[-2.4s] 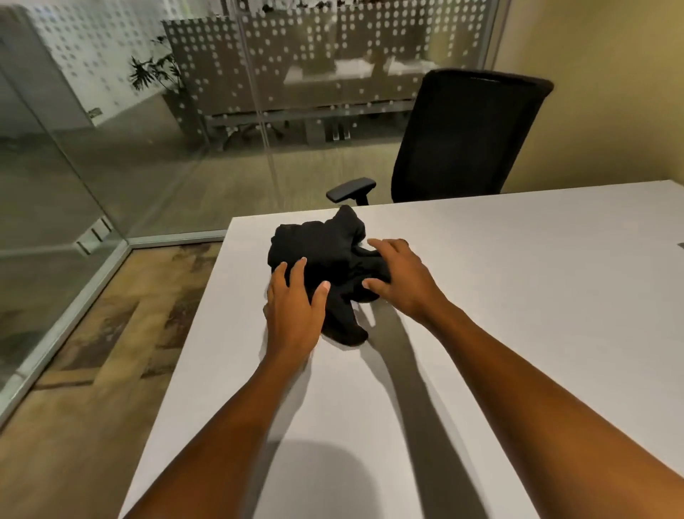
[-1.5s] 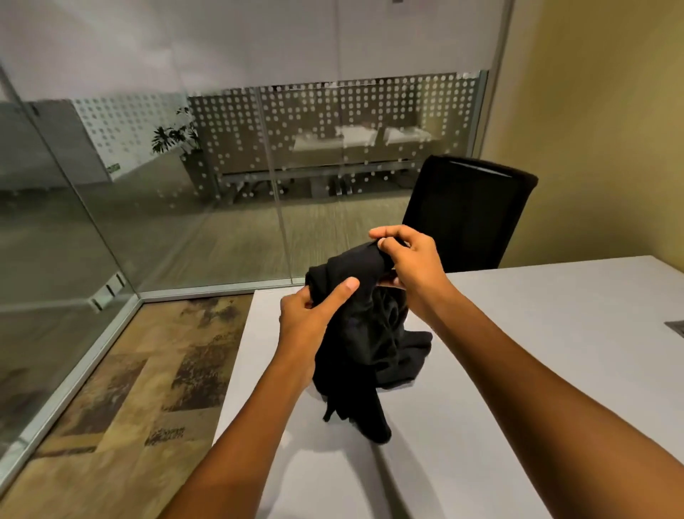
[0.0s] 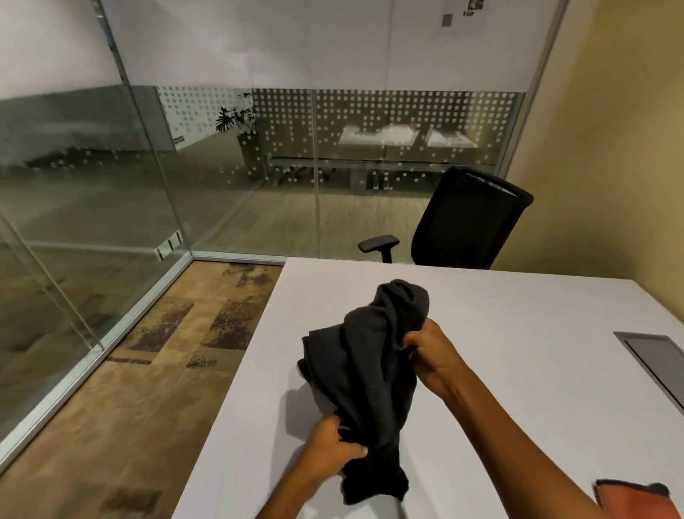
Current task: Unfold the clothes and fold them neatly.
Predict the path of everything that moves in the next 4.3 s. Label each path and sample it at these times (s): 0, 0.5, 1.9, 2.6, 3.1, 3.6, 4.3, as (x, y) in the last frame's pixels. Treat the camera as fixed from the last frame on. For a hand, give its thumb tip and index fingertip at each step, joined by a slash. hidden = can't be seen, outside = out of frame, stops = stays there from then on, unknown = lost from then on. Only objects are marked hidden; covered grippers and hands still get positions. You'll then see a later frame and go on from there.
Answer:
black long-sleeved shirt: (369, 375) (388, 381) (450, 392) (431, 367) (400, 396) (394, 384) (396, 365)
left hand: (369, 459)/(360, 428) (343, 327)/(348, 329) (312, 273)/(314, 271) (397, 339)/(391, 314) (425, 292)/(426, 265) (385, 251)/(407, 248) (290, 289)/(297, 286)
right hand: (396, 345)/(388, 328) (433, 382)/(454, 378) (457, 273)/(436, 271) (463, 213)/(449, 210) (412, 278)/(408, 264) (447, 346)/(445, 340) (472, 260)/(472, 255)

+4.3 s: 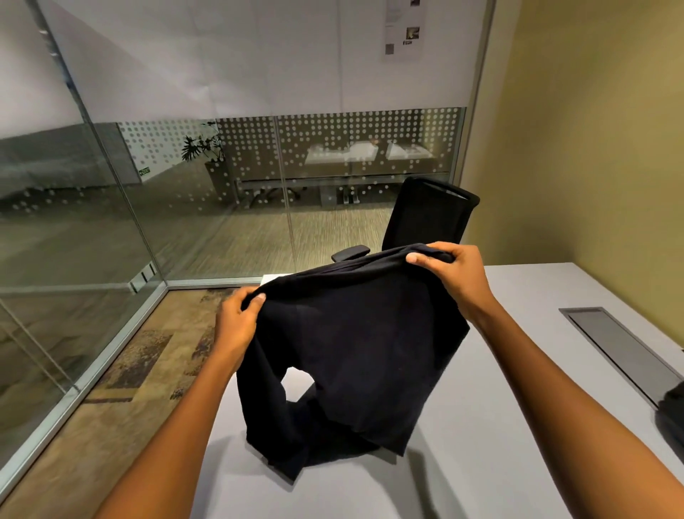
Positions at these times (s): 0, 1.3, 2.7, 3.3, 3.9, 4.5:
black long-sleeved shirt: (358, 348) (363, 328) (358, 213) (372, 299) (358, 393) (370, 417)
left hand: (263, 295)/(269, 292) (299, 354)/(301, 343) (311, 250)/(314, 245) (278, 282)/(282, 274) (290, 317)/(293, 319) (355, 395)/(370, 367)
right hand: (408, 253)/(409, 249) (422, 194)/(412, 189) (423, 115)/(417, 102) (403, 265)/(398, 264) (426, 367)/(417, 363) (403, 489)/(395, 472)

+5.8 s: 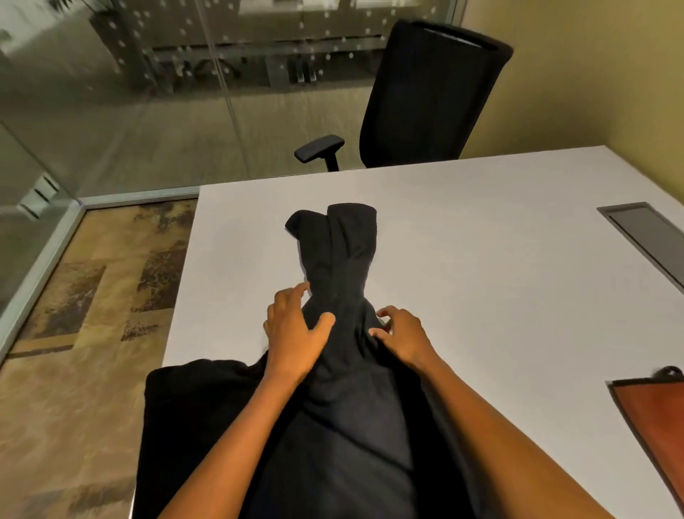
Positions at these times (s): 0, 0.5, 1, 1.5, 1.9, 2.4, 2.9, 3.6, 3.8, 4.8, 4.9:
black long-sleeved shirt: (337, 417) (341, 371) (328, 326) (338, 302) (337, 295) (360, 313) (358, 285) (338, 297) (341, 294) (355, 292) (356, 292)
left hand: (332, 309)/(306, 282) (287, 273)/(282, 279) (309, 232)/(316, 253) (292, 253)/(291, 248) (291, 217)/(283, 196) (386, 265)/(385, 246) (357, 241)/(334, 226) (322, 216)/(317, 224) (317, 184)/(326, 191) (367, 224)/(341, 193) (371, 227)/(340, 195)
right hand: (369, 330)/(378, 316) (407, 308)/(414, 317) (333, 247)/(338, 264) (359, 230)/(365, 227) (366, 205)/(369, 203) (354, 214)/(357, 198) (413, 176)/(402, 188) (363, 216)/(345, 225) (367, 216)/(345, 223) (356, 189)/(371, 188) (356, 204)/(377, 190)

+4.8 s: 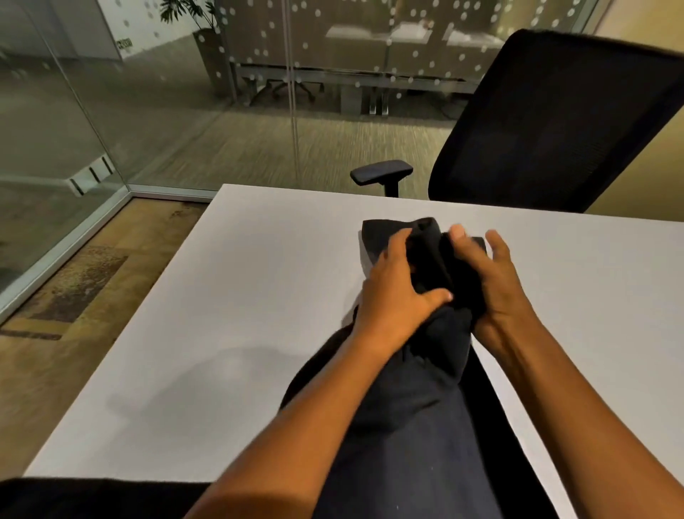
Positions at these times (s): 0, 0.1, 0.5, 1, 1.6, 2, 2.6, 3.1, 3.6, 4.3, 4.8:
black long-sleeved shirt: (406, 407) (408, 406) (398, 394) (371, 390) (360, 376) (368, 367) (357, 370) (349, 403) (330, 434) (342, 499) (346, 491)
left hand: (453, 288)/(414, 227) (458, 296)/(412, 229) (417, 250)/(421, 226) (383, 163)/(358, 217) (218, 165)/(236, 174) (259, 232)/(253, 225) (252, 207)/(261, 243) (254, 289)/(259, 312) (254, 383)/(233, 395) (212, 427)/(210, 462) (258, 405)/(254, 347)
right hand: (451, 225)/(462, 229) (440, 251)/(472, 234) (422, 271)/(424, 236) (401, 156)/(391, 177) (398, 244)/(395, 242) (422, 250)/(423, 244) (373, 243)/(392, 222) (353, 298)/(366, 265) (358, 356)/(368, 306) (380, 365)/(391, 316) (373, 362)/(399, 316)

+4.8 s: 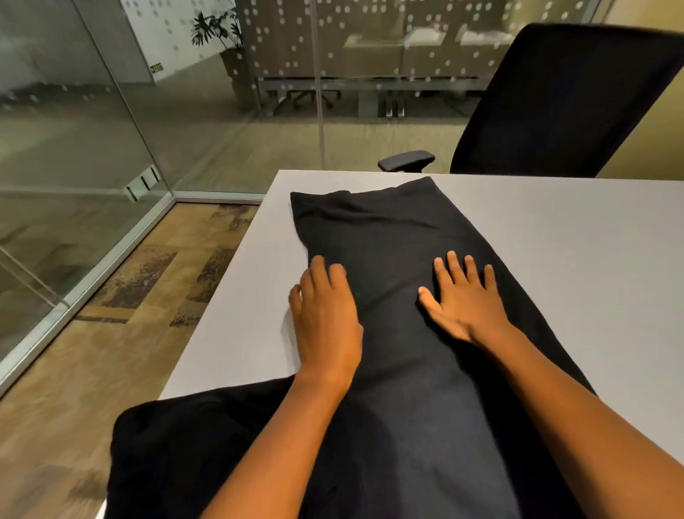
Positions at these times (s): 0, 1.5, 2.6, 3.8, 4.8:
black long-sleeved shirt: (406, 369) (397, 299) (407, 321) (430, 464) (439, 502)
left hand: (341, 302)/(336, 263) (378, 231)/(353, 203) (375, 264)/(345, 243) outside/(372, 454) outside/(177, 452)
right hand: (420, 283)/(437, 253) (406, 195)/(413, 179) (423, 251)/(435, 229) outside/(543, 446) (293, 431)/(264, 427)

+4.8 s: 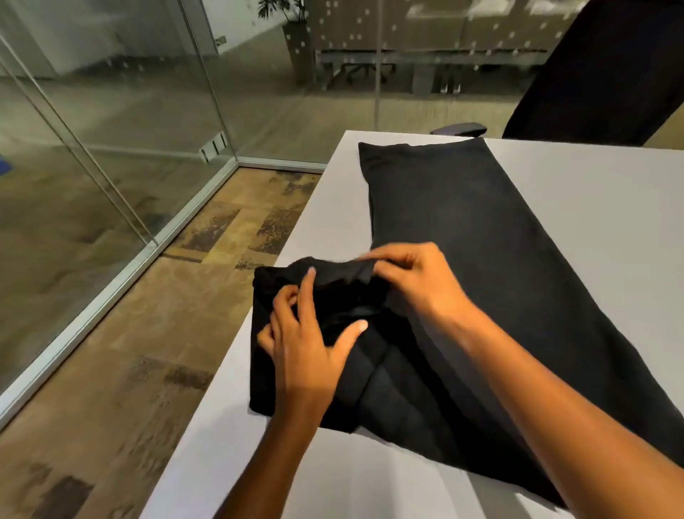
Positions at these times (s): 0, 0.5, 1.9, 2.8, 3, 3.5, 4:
black long-sleeved shirt: (460, 305) (472, 313) (443, 278) (456, 241) (438, 232) (439, 242) (442, 241)
left hand: (359, 314)/(308, 268) (417, 339)/(395, 288) (519, 365)/(496, 364) (500, 274)/(457, 223) (483, 250)/(458, 232) (427, 243)/(407, 240) (442, 259)/(415, 241)
right hand: (374, 265)/(357, 260) (538, 155)/(512, 179) (499, 228)/(518, 246) (466, 96)/(464, 98) (456, 100)/(455, 117) (449, 214)/(478, 233) (462, 216)/(477, 224)

